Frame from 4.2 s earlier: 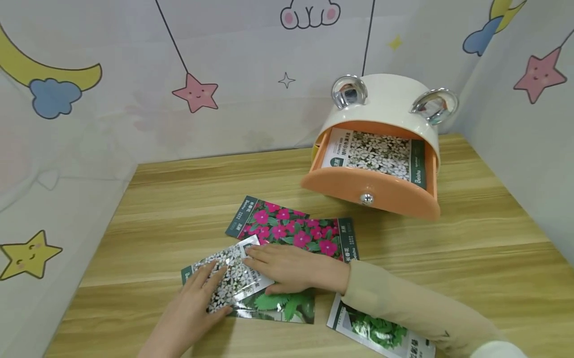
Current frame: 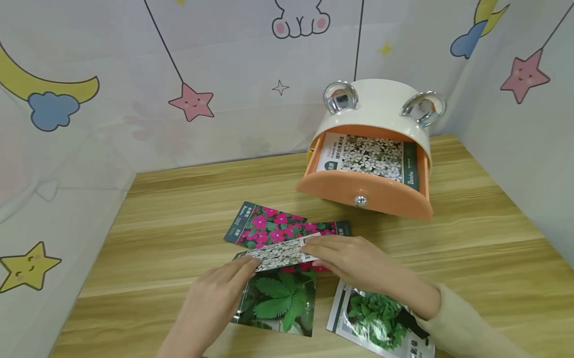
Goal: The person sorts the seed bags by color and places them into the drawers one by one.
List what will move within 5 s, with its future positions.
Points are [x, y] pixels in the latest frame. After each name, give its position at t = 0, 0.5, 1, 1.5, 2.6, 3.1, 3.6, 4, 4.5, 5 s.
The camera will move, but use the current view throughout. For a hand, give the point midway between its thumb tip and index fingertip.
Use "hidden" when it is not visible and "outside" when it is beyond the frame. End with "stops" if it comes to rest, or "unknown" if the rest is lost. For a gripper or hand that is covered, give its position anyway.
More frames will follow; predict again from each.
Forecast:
white flower seed packet: [279, 255] [297, 252] [309, 254] [325, 257] [355, 244] [365, 225] [373, 199] [374, 184] [373, 171] [372, 168]
left hand: [249, 264] [259, 263] [267, 265] [280, 266] [311, 258] [319, 238] [326, 212] [329, 194] [331, 176] [332, 170]
right hand: [302, 254] [328, 253] [340, 261] [363, 265] [413, 273] [421, 255] [425, 231] [416, 209] [411, 190] [406, 182]

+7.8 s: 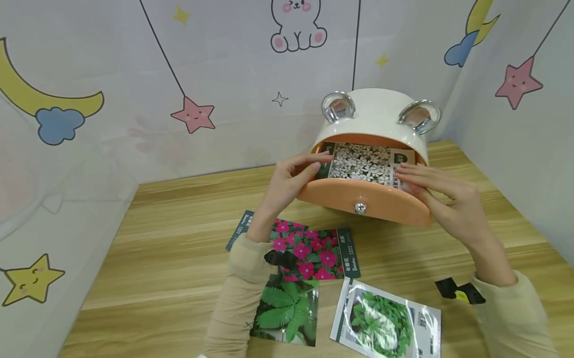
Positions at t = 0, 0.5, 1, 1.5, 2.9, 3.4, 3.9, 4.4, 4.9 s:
left hand: [320, 163] [315, 166] [306, 170] [299, 180] [353, 211] [358, 210] [359, 210] [358, 210] [358, 204]
right hand: [398, 183] [405, 183] [414, 175] [430, 165] [427, 140] [420, 129] [415, 131] stops

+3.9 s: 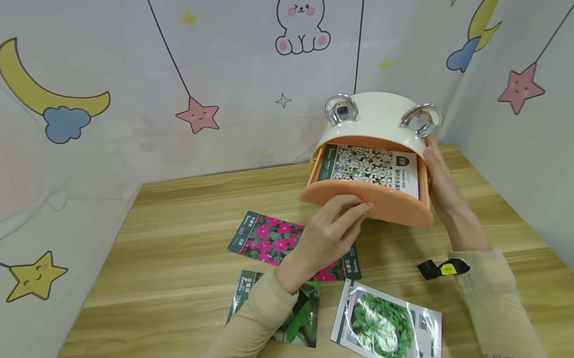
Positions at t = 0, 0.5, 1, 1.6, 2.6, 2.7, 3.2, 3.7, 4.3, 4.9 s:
orange drawer: [368, 191] [367, 190] [367, 186] [369, 178] [370, 168] [371, 167] [371, 165] [371, 163] stops
left hand: [361, 212] [360, 211] [360, 205] [363, 193] [367, 176] [367, 175] [367, 171] [367, 168] stops

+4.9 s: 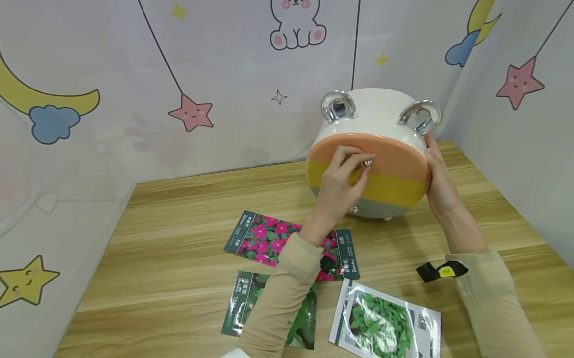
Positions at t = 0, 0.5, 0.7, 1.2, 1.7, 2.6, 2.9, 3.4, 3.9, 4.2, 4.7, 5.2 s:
left hand: [365, 163] [361, 162] [354, 164] [348, 179] [353, 190] [355, 188] [356, 189] [356, 191] [355, 194] [355, 197] [355, 202] [353, 206]

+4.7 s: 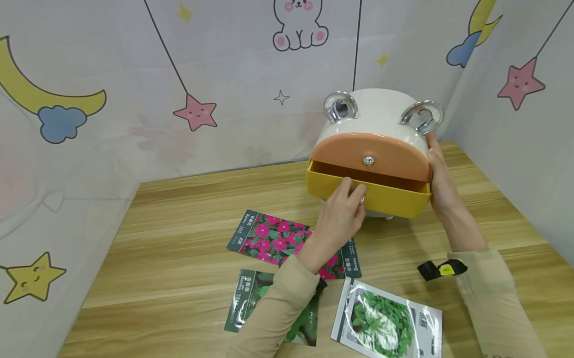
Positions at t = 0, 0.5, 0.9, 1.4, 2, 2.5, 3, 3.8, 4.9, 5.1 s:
yellow drawer: [368, 191] [368, 192] [368, 193] [368, 195] [367, 196] [367, 197] [367, 199] [366, 201] [365, 206] [365, 207]
left hand: [356, 200] [354, 204] [355, 207] [354, 211] [353, 214] [354, 216] [353, 221] [353, 226] [353, 237] [352, 238]

